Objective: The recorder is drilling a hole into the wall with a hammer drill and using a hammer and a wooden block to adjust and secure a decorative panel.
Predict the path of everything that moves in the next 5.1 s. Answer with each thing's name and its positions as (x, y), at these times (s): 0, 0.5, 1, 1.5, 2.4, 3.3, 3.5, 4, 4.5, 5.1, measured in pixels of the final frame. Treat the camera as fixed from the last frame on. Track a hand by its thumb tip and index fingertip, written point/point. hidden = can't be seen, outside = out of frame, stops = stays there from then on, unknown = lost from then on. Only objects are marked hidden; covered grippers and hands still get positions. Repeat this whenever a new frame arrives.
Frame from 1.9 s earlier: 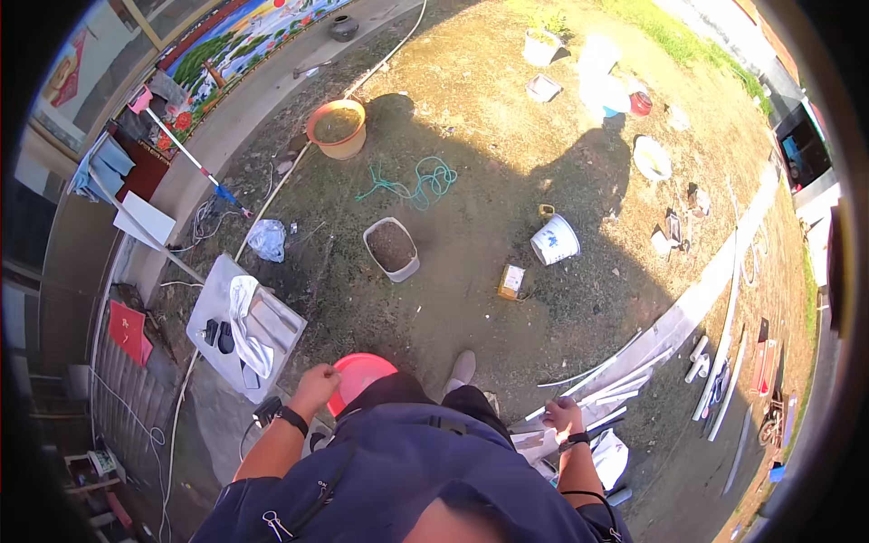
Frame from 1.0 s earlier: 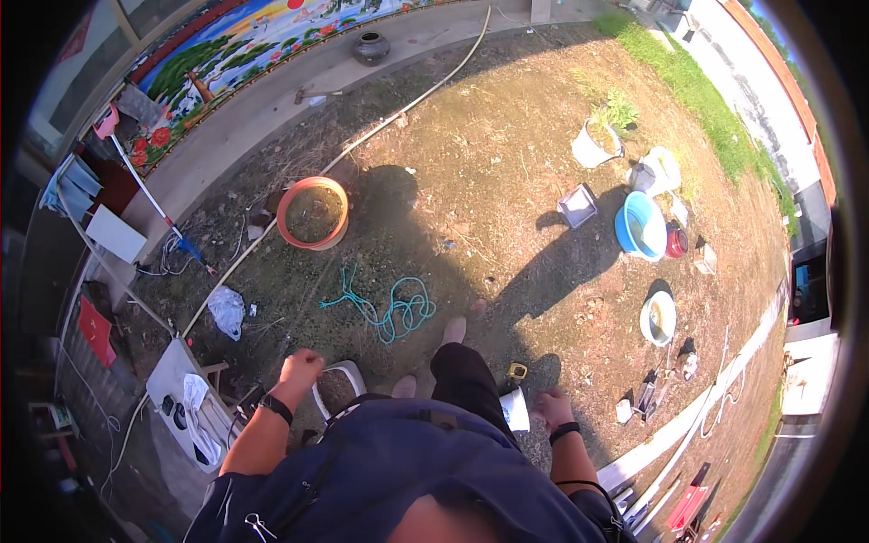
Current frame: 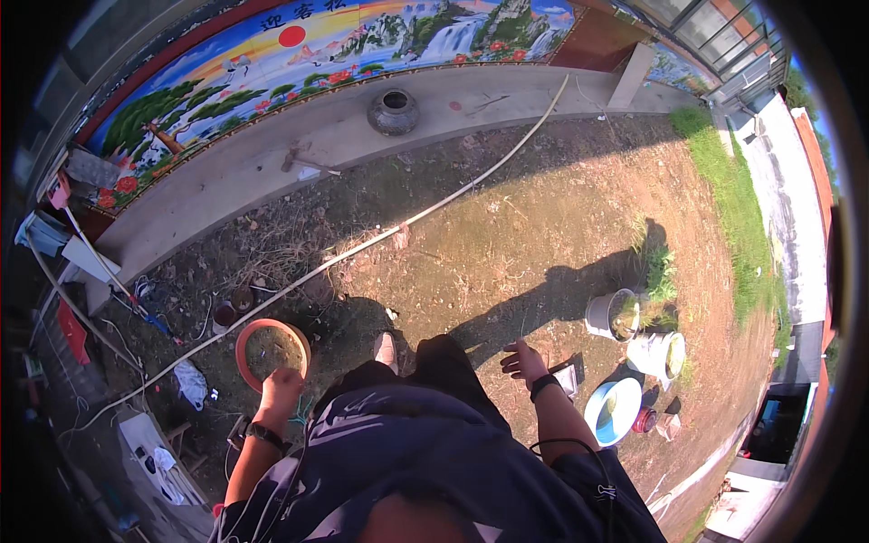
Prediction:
rusty hammer with wooden handle: (306, 163) (306, 163) (306, 163) (313, 170) (283, 157) (453, 418) (478, 424) (480, 415) outside outside
left hand: (296, 377)/(300, 378) (327, 360)/(329, 363) (357, 354)/(359, 357) (432, 310)/(435, 312) (394, 265)/(398, 267) (451, 406)/(457, 402) (479, 397)/(485, 395) (484, 382)/(490, 376) (447, 532)/(451, 531) outside
right hand: (518, 338)/(504, 351) (450, 197)/(444, 197) (351, 159)/(348, 160) (353, 183)/(355, 172) (309, 152)/(318, 148) (335, 359)/(335, 349) (283, 369)/(293, 358) (257, 407)/(261, 402) (268, 507)/(272, 506) outside

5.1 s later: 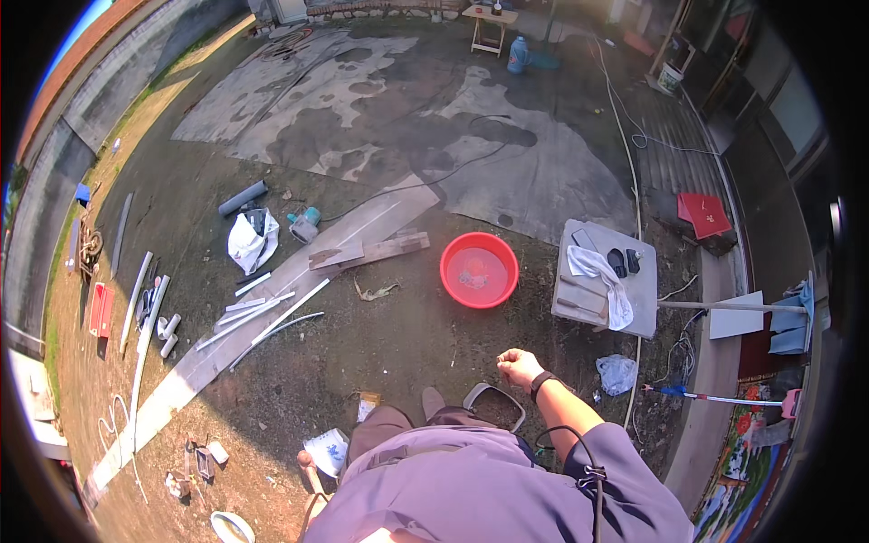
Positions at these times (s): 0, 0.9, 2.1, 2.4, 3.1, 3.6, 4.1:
rusty hammer with wooden handle: (311, 474) (348, 126) (422, 23) (407, 23) (398, 23) (407, 11) (414, 12)
left hand: (332, 497)/(329, 500) (350, 138)/(341, 141) (420, 25)/(418, 26) (408, 25)/(405, 26) (401, 23)/(398, 24) (410, 10)/(407, 10) (416, 9)/(413, 9)
right hand: (499, 367)/(498, 364) (412, 117)/(412, 119) (436, 19)/(435, 23) (453, 16)/(453, 23) (473, 9)/(482, 14) (476, 12)/(488, 13) (476, 16)/(486, 15)

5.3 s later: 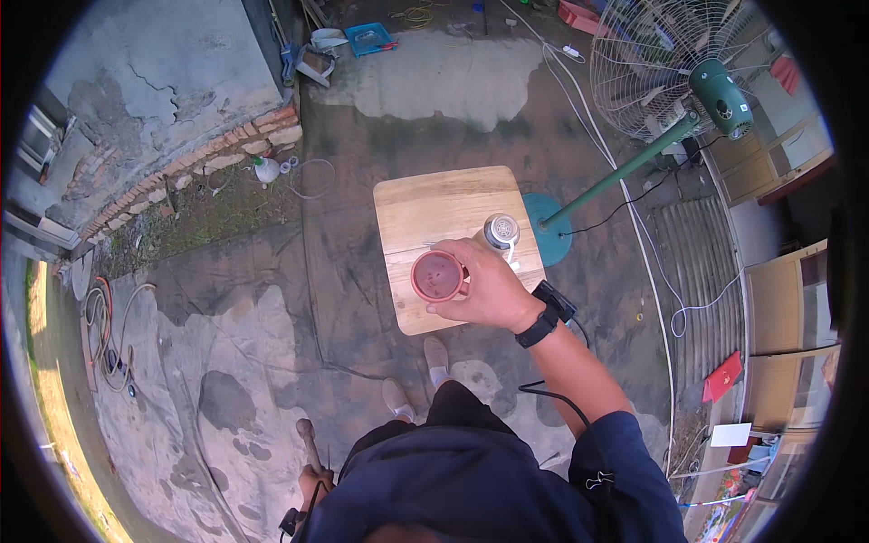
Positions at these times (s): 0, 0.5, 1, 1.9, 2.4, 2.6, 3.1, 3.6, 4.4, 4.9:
rusty hammer with wooden handle: (311, 447) (302, 431) (303, 429) (302, 433) (302, 430) (302, 430) (303, 427) (303, 430) hidden hidden
small red cup: (437, 276) (420, 538) hidden hidden hidden hidden hidden hidden hidden (473, 302)
left hand: (328, 471)/(323, 472) (318, 458)/(311, 456) (320, 459)/(315, 457) (320, 461)/(313, 459) (319, 459)/(313, 458) (319, 460)/(313, 459) (318, 457)/(312, 455) (315, 444)/(309, 442) (321, 422)/(314, 420) (328, 411)/(322, 410)
right hand: (437, 311)/(440, 250) (459, 503)/(406, 412) unknown

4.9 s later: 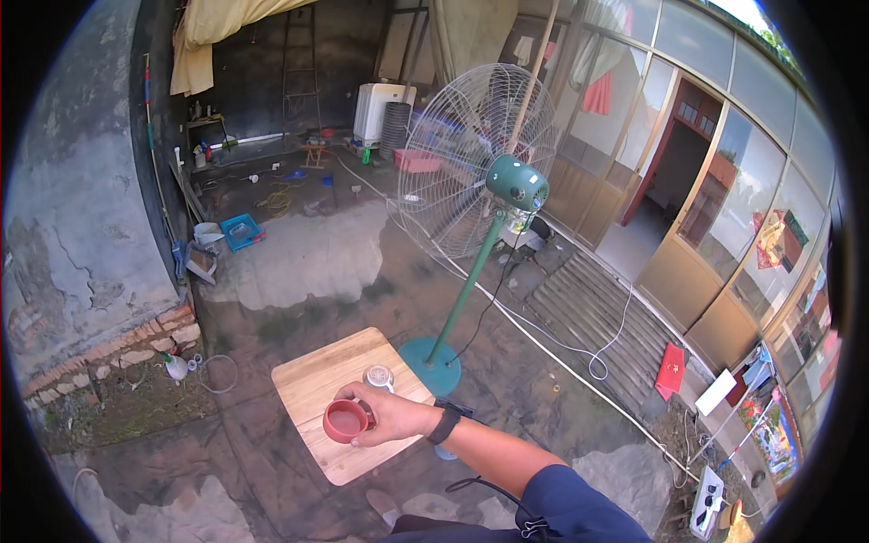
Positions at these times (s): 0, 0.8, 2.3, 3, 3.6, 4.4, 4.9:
rusty hammer with wooden handle: hidden outside outside (169, 494) hidden hidden (218, 244)
small red cup: (345, 421) (345, 448) (347, 434) hidden hidden hidden hidden
left hand: outside outside outside (179, 508)/(175, 512) (161, 382)/(158, 387) (200, 288)/(197, 293) (227, 246)/(223, 250)
right hand: (355, 444)/(337, 403) (349, 460)/(346, 436) (345, 450)/(351, 425) (297, 410)/(319, 399) (289, 354)/(309, 360) (318, 324)/(330, 336) (336, 242)/(346, 250)

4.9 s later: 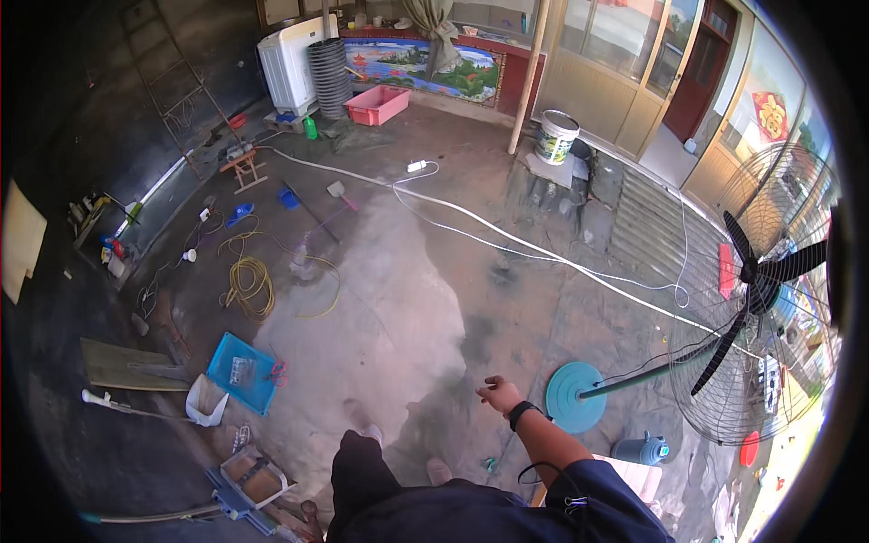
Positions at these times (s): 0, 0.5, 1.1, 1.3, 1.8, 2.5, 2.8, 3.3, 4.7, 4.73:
rusty hammer with wooden handle: (311, 517) (256, 414) (226, 315) (223, 300) (219, 200) (207, 163) (183, 197) (164, 282) (151, 208) (150, 205)
left hand: (326, 513)/(321, 515) (261, 432)/(257, 434) (235, 337)/(230, 342) (231, 319)/(224, 324) (219, 214)/(215, 219) (205, 172)/(202, 176) (185, 201)/(182, 209) (173, 282)/(170, 291) (149, 211)/(145, 215) (148, 208)/(145, 212)
right hand: (478, 392)/(488, 383) (433, 312)/(450, 314) (410, 237)/(425, 244) (400, 203)/(414, 208) (319, 159)/(327, 165) (212, 158)/(211, 164) (229, 149)/(229, 154) (250, 155)/(252, 159) (196, 153)/(198, 157) (195, 152)/(197, 156)

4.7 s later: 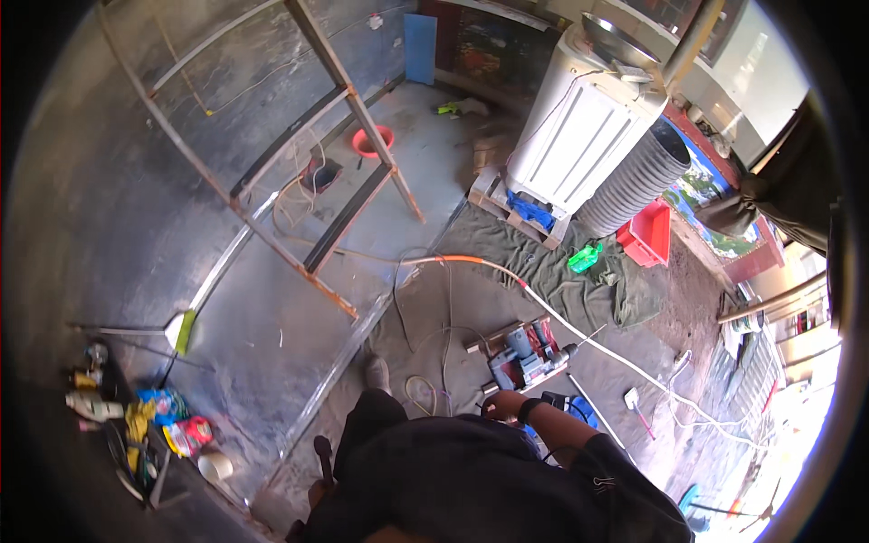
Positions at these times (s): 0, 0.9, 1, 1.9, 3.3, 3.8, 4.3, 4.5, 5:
rusty hammer with wooden handle: (324, 460) (335, 273) (358, 239) (440, 82) (483, 60) (500, 75) (514, 82) stops
left hand: (338, 482)/(331, 489) (330, 295)/(319, 297) (353, 258)/(341, 260) (438, 89)/(430, 91) (479, 59)/(476, 59) (495, 75)/(493, 74) (509, 84)/(509, 83) stops
right hand: (484, 416)/(482, 413) (463, 297)/(461, 298) (473, 273)/(471, 274) (494, 170)/(489, 173) (537, 71)/(552, 75) (541, 68)/(559, 70) stops

